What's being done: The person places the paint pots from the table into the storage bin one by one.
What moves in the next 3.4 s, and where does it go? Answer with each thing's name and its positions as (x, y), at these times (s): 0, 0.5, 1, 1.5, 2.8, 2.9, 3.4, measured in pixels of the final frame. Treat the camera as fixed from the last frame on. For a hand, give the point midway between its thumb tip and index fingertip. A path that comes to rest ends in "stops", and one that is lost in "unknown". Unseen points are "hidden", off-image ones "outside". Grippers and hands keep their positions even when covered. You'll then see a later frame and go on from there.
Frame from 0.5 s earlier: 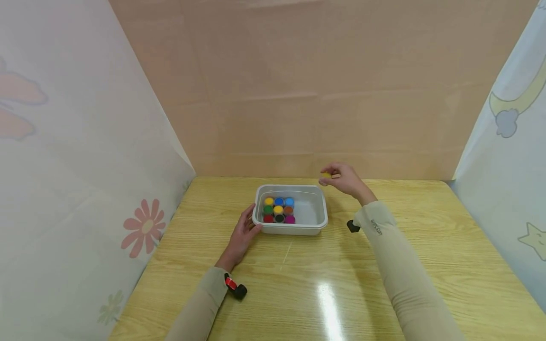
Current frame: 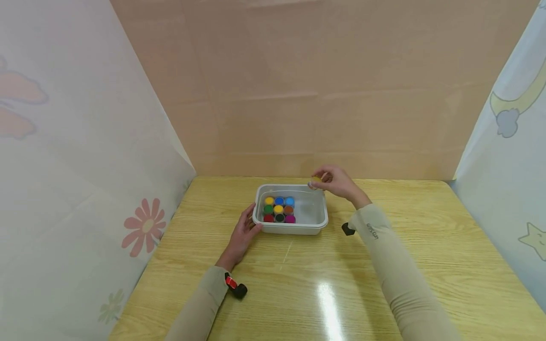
paint pot with ochre yellow lid: (314, 183) (308, 187) (299, 193) (297, 198) (298, 203) stops
right hand: (316, 181) (311, 187) (302, 193) (299, 199) (302, 204) (303, 203) (308, 201)

